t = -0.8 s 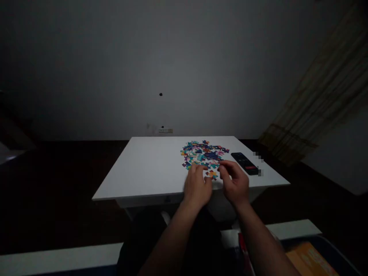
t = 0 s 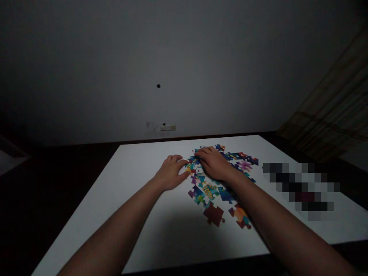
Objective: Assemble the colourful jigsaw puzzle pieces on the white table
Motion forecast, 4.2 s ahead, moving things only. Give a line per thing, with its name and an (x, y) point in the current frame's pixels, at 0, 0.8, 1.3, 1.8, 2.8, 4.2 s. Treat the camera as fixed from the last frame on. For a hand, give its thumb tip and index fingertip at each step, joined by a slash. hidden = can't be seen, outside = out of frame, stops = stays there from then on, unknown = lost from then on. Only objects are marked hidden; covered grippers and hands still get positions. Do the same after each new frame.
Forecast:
yellow and teal puzzle piece: (189, 168) (187, 169) (181, 170) (179, 167) (181, 170) (188, 178)
left hand: (190, 173)/(189, 163) (189, 173)/(186, 166) (186, 175)/(187, 171) (183, 165)/(177, 171) (185, 174)/(184, 170) (197, 187)/(197, 175)
right hand: (202, 160)/(195, 154) (212, 158)/(203, 152) (219, 153)/(212, 149) (218, 151)/(214, 148) (218, 152)/(217, 154) (207, 168)/(207, 169)

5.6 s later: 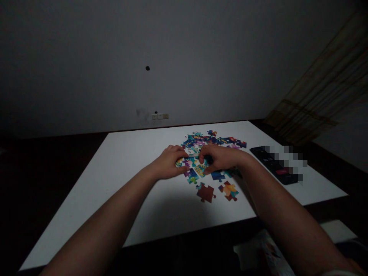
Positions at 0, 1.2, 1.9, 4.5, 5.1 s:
dark blue multicoloured puzzle piece: hidden hidden hidden (211, 134) (177, 140)
left hand: (189, 170)/(190, 157) (187, 159)/(187, 151) (190, 164)/(192, 152) (209, 211)/(219, 205) (134, 164)/(148, 152)
right hand: (207, 173)/(202, 163) (227, 124)/(223, 125) (219, 126)/(216, 129) (213, 135)/(210, 131) (183, 144)/(177, 135)

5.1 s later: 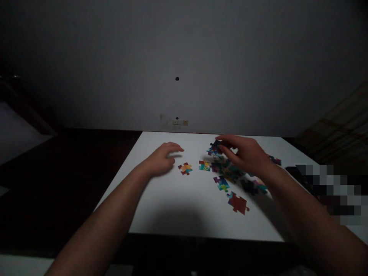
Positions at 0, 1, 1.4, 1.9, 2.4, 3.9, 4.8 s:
orange and red puzzle piece: (185, 169) (189, 166) (190, 166) (190, 166) (194, 170) stops
brown puzzle piece with pale tabs: (238, 203) hidden hidden hidden hidden (237, 205) (226, 198)
dark blue multicoloured puzzle piece: (216, 145) (188, 158) (188, 157) (188, 156) (185, 158) (185, 154) hidden
left hand: (173, 161)/(185, 152) (191, 172)/(185, 169) (192, 172)/(186, 169) (191, 172)/(185, 170) (187, 162)/(182, 165) (191, 174)/(188, 155) (193, 167)/(192, 156)
right hand: (222, 149)/(216, 140) (193, 154)/(189, 153) (191, 155)/(188, 153) (190, 153)/(186, 150) (189, 156)/(186, 155) (244, 215)/(245, 200) (239, 206)/(234, 192)

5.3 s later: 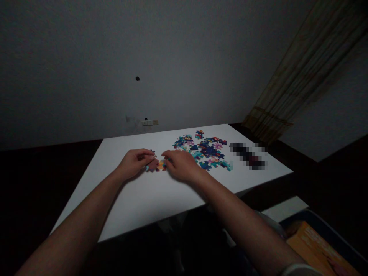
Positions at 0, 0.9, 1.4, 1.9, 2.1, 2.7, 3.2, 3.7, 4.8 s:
brown puzzle piece with pale tabs: (152, 164) (138, 158) (138, 158) hidden hidden hidden hidden hidden hidden
blue puzzle piece with red tab: hidden hidden (221, 145) (224, 145) (183, 157) (143, 180) stops
purple and navy puzzle piece: hidden hidden hidden hidden hidden hidden (205, 151) (205, 152) (205, 142)
left hand: (153, 157)/(155, 156) (139, 153)/(140, 155) (140, 153)/(140, 155) (141, 155)/(140, 158) (140, 155)/(141, 156) (140, 156)/(141, 154) (143, 155)/(143, 154) stops
right hand: (169, 160)/(165, 156) (215, 155)/(214, 148) (223, 148)/(222, 141) (223, 147)/(220, 143) (190, 159)/(185, 153) (191, 136)/(190, 138) (201, 138)/(199, 136) (203, 146)/(202, 143) (208, 134)/(207, 136)

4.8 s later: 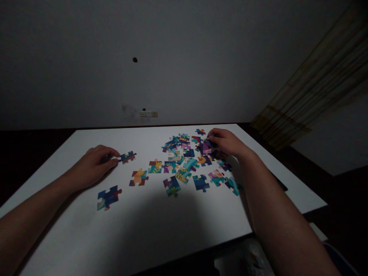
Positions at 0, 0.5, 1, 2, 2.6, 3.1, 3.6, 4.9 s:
light turquoise puzzle piece: (190, 163) (190, 163) (190, 162) (220, 126) hidden hidden hidden hidden
right hand: (210, 137)/(209, 139) (213, 134)/(211, 134) (196, 171)/(188, 155) (223, 125)/(220, 120) (209, 141)/(202, 140) (213, 138)/(207, 136) (229, 126)/(225, 129) (204, 149)/(198, 143)

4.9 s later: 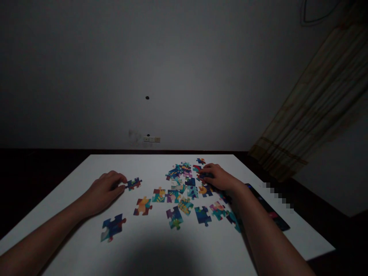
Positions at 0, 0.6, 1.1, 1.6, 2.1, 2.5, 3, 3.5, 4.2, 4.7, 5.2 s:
orange and red puzzle piece: (143, 205) (143, 205) (143, 205) (143, 205) (143, 205) (143, 205) (143, 205) (146, 205) (144, 195) stops
reddish brown puzzle piece: (202, 177) (202, 178) (202, 177) (201, 178) (184, 181) (164, 184) (127, 200) (128, 198) (124, 198) (126, 197) (127, 197)
left hand: (125, 187)/(127, 183) (124, 186)/(126, 183) (124, 186)/(126, 183) (124, 186)/(126, 184) (123, 189)/(125, 185) (123, 187)/(129, 183) (125, 197)/(133, 191) (121, 198)/(133, 190) (126, 197)/(135, 190) (128, 201)/(135, 187) (130, 201)/(135, 190)

